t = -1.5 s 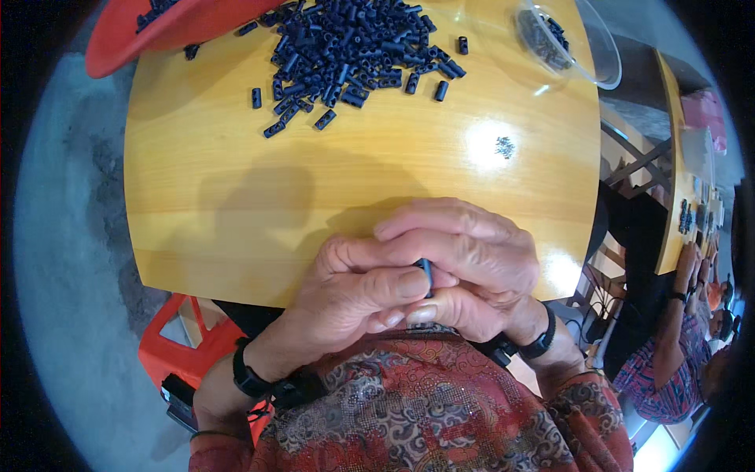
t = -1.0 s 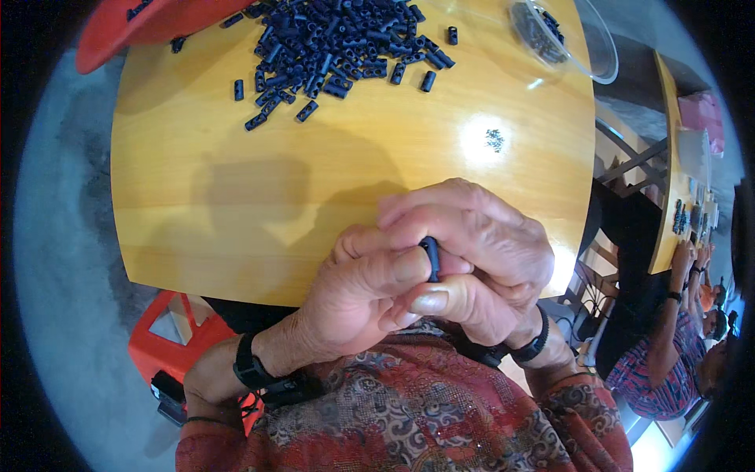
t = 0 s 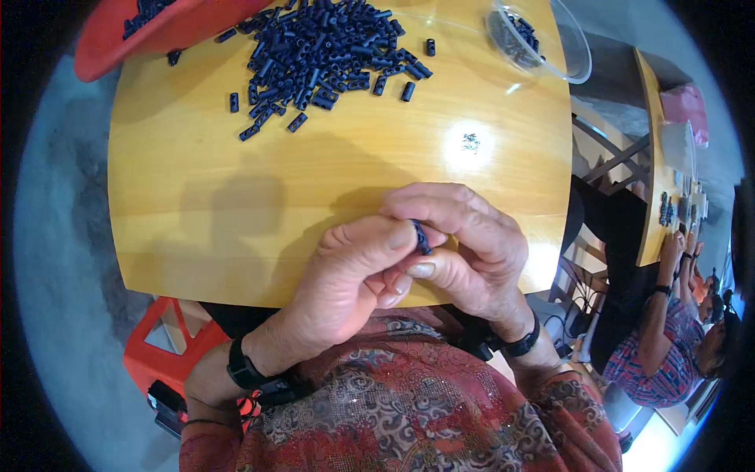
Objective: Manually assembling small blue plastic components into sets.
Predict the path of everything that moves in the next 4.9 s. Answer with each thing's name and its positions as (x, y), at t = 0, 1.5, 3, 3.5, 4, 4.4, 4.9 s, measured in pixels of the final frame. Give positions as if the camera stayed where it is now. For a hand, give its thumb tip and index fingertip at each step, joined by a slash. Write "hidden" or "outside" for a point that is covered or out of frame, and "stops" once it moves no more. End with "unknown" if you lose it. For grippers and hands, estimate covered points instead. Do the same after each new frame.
assembled dark blue plastic cord lock: (421, 237) (412, 254) (416, 236) (414, 234) (411, 233) (430, 247) (491, 214)
left hand: (395, 223)/(430, 241) (402, 250)/(417, 257) (387, 238)/(405, 243) (395, 253)/(400, 236) (383, 249)/(407, 248) (388, 270)/(411, 263) (409, 247)/(419, 246)
right hand: (406, 281)/(402, 208) (396, 296)/(400, 232) (427, 240)/(427, 220) (424, 230)/(417, 215) (437, 215)/(426, 204) (441, 219)/(433, 208) (506, 206)/(496, 202)

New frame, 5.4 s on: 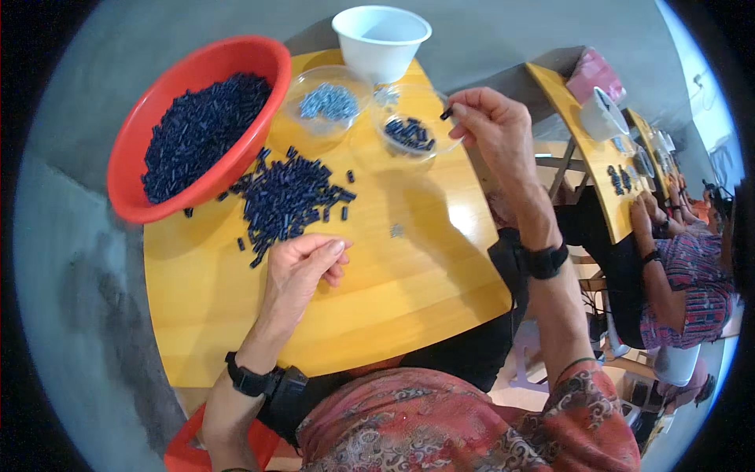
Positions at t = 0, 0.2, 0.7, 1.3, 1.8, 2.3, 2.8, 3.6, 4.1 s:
dark blue plastic barrel with holes: (326, 215) (326, 215) (326, 215) (326, 219) (330, 244) (321, 242) (322, 249) (325, 256) (325, 258)
left hand: (337, 242)/(345, 246) (331, 241)/(340, 243) (288, 221)/(293, 213) (285, 220)/(287, 211) (273, 218)/(274, 207) (316, 248)/(317, 235) (320, 252)/(318, 242) (331, 265)/(328, 248) (329, 264)/(329, 249)
right hand: (455, 108)/(452, 103) (441, 119)/(438, 111) (388, 210)/(384, 204) (339, 226)/(333, 216) (350, 248)/(336, 239) (412, 209)/(410, 202) (397, 221)/(392, 216) (391, 218)/(383, 213) (388, 223)/(389, 217)

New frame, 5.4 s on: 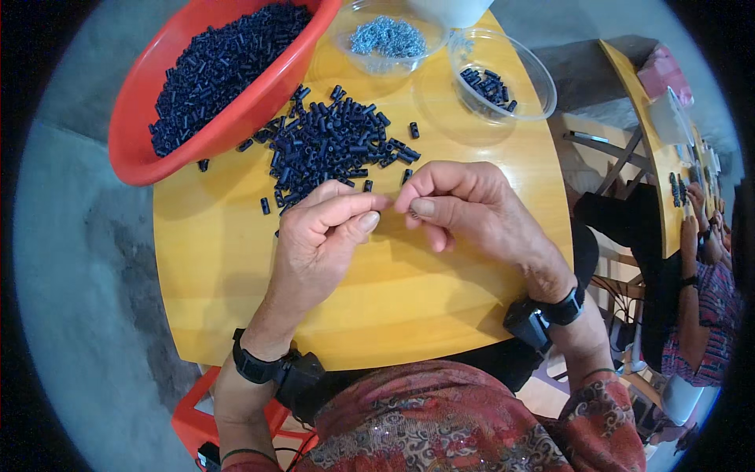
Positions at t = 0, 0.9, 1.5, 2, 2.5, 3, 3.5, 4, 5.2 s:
dark blue plastic barrel with holes: hidden (390, 216) (401, 222) (399, 221) (391, 219) (399, 224) (396, 226) (420, 248) (436, 282)
small metal spring: hidden (411, 202) (401, 213) (398, 214) (392, 216) (402, 221) (413, 235) (423, 247) hidden
left hand: (374, 219)/(377, 203) (372, 225)/(382, 210) (387, 228)/(399, 214) (389, 229)/(399, 219) (386, 226)/(394, 218) (391, 230)/(394, 219) (394, 228)/(399, 224) (416, 254)/(416, 251) (431, 286)/(428, 278)
right hand: (416, 208)/(404, 210) (415, 195)/(406, 195) (407, 209)/(405, 204) (413, 217)/(406, 208) (411, 221)/(397, 211) (406, 213)/(400, 211) (409, 224)/(402, 216) (437, 177)/(426, 162) (379, 190)/(353, 180)

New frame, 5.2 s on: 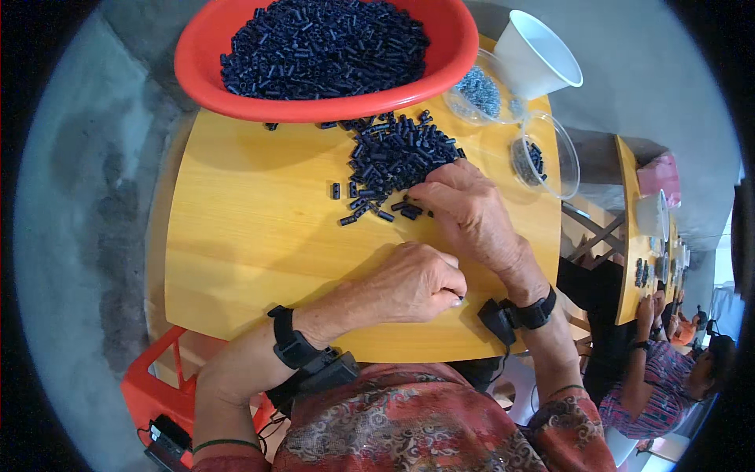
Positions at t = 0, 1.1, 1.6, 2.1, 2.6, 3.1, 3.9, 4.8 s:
dark blue plastic barrel with holes: (460, 299) (460, 280) (443, 234) (441, 228) (443, 239) (446, 243) hidden (444, 239)
slim dark blue plastic plunger: hidden (459, 191) (471, 218) (464, 229) (459, 235) (455, 241) hidden (449, 235)
left hand: (456, 301)/(453, 294) (453, 284)/(454, 278) (440, 239)/(437, 232) (438, 232)/(441, 226) (441, 242)/(439, 238) (441, 248)/(436, 251) (441, 247)/(439, 244) (438, 238)/(439, 238)
right hand: (437, 213)/(422, 198) (465, 197)/(461, 190) (483, 209)/(463, 207) (471, 215)/(455, 215) (468, 218)/(455, 228) (460, 234)/(457, 237) (453, 241)/(451, 232) (459, 233)/(460, 232)

